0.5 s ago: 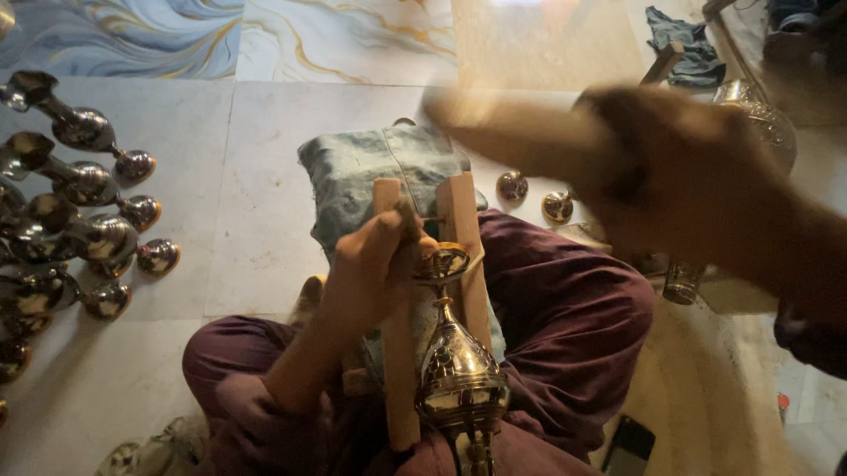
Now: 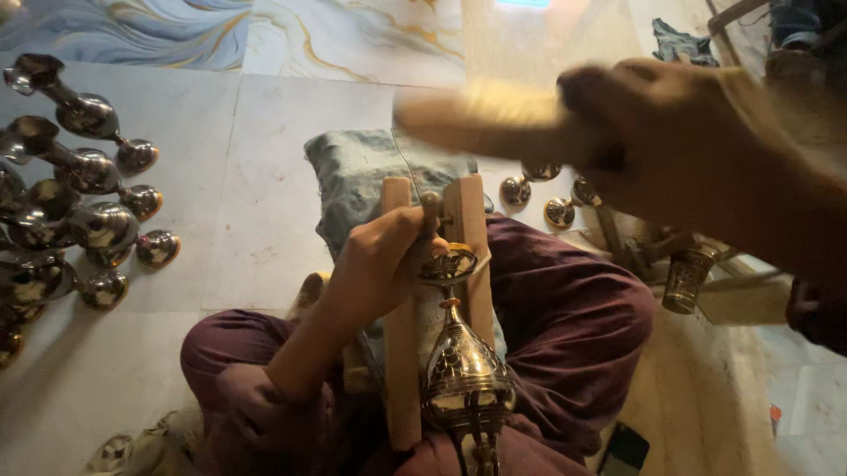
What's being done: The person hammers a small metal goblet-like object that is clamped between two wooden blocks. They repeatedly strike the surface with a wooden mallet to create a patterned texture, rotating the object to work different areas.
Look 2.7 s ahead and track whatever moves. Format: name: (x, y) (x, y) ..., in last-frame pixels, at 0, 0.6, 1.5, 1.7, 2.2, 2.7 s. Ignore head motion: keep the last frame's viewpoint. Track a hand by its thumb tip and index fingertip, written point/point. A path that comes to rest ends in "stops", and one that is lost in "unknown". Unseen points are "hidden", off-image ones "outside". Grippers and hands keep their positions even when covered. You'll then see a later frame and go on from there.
wooden mallet stick: (562, 128) (583, 150) (489, 153) (489, 170) (553, 108) (423, 156)
small metal chisel: (430, 217) (421, 247) (396, 252) (401, 262) (389, 243) (383, 258)
left hand: (439, 240)/(434, 219) (431, 253)/(418, 250) (421, 254)/(416, 253) (424, 261)/(417, 256) (413, 251)/(404, 253) (413, 264)/(404, 262)
right hand: (580, 144)/(591, 118) (526, 168)/(529, 133) (510, 169)/(476, 128) (479, 178)/(446, 129) (508, 156)/(464, 106) (438, 173)/(390, 126)

